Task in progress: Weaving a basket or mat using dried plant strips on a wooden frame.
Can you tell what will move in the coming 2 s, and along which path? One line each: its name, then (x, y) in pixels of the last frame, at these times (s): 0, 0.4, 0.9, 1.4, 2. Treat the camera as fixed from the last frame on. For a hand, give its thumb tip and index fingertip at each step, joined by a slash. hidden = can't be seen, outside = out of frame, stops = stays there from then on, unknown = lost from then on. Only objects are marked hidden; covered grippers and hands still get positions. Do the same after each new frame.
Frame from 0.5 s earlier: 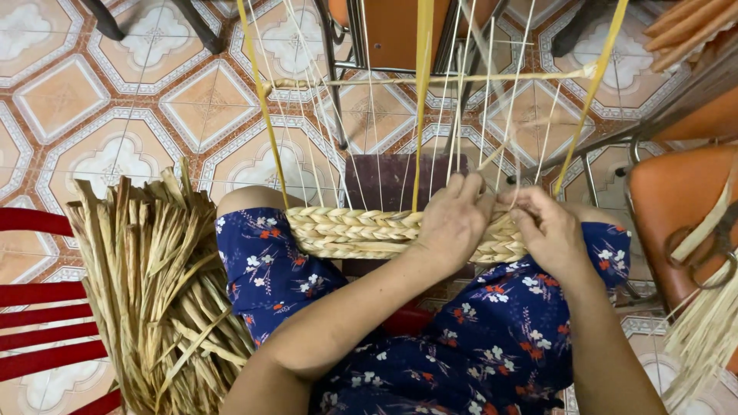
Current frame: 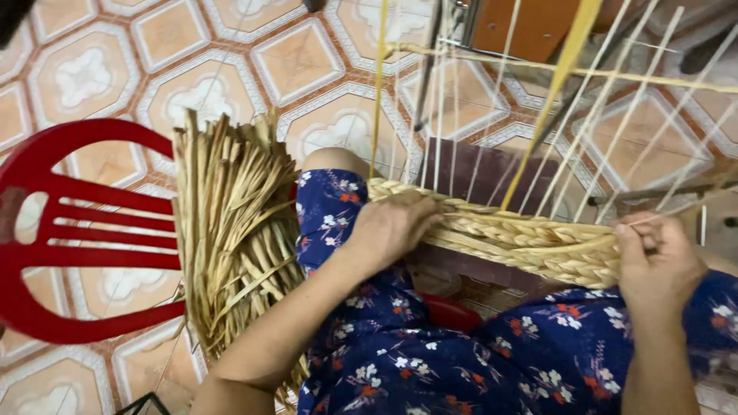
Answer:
long dried plant strip: hidden hidden hidden (131, 205) (366, 185)
left hand: (437, 216)/(428, 207) (274, 159)/(272, 156) (235, 132)/(240, 135) outside/(10, 55) (503, 186)/(528, 151)
right hand: (625, 230)/(632, 233) (635, 238)/(643, 239) (639, 242)/(648, 241) (635, 237)/(644, 238) (619, 229)/(619, 225)

